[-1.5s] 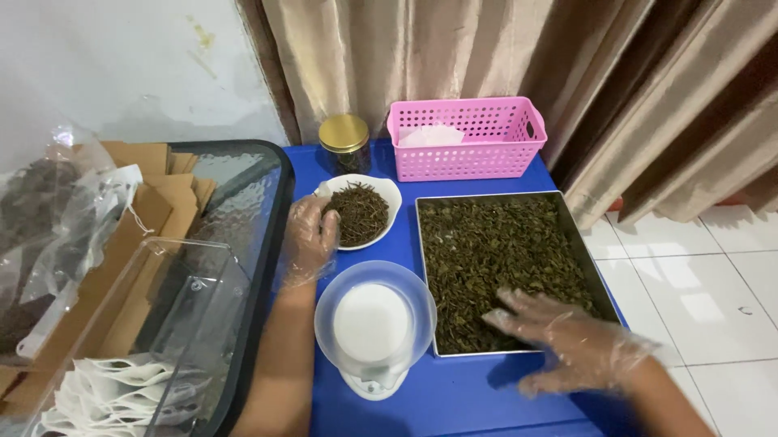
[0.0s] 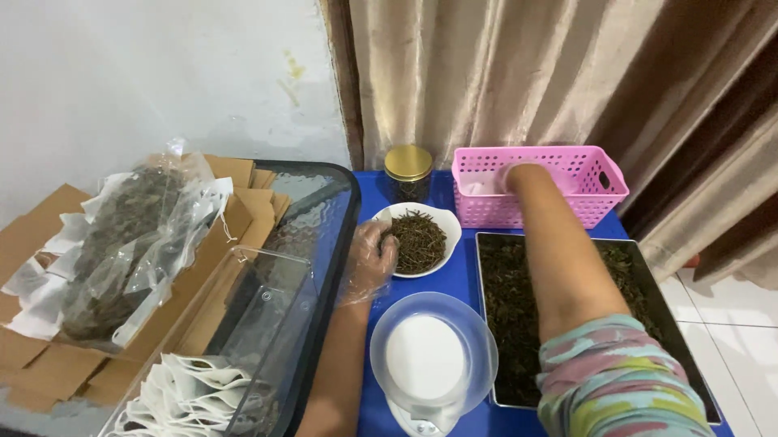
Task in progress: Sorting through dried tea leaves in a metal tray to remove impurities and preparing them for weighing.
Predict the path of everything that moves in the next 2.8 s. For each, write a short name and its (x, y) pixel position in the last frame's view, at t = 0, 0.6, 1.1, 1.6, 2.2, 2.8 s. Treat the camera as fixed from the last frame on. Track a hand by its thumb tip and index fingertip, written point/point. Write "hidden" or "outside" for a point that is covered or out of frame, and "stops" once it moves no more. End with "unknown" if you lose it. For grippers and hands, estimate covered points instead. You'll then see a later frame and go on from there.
empty white tea bag: hidden (554, 144) (563, 168) (565, 293) (546, 319) (544, 321)
left hand: (393, 239)/(390, 226) (391, 236)/(391, 227) (391, 236)/(390, 226) (408, 225)/(407, 214) (463, 277)/(457, 260) (483, 426)/(475, 367)
right hand: (501, 194)/(499, 186) (560, 142)/(561, 131) (587, 162)/(582, 150) (578, 276)/(575, 264) (551, 302)/(544, 297) (558, 307)/(544, 297)

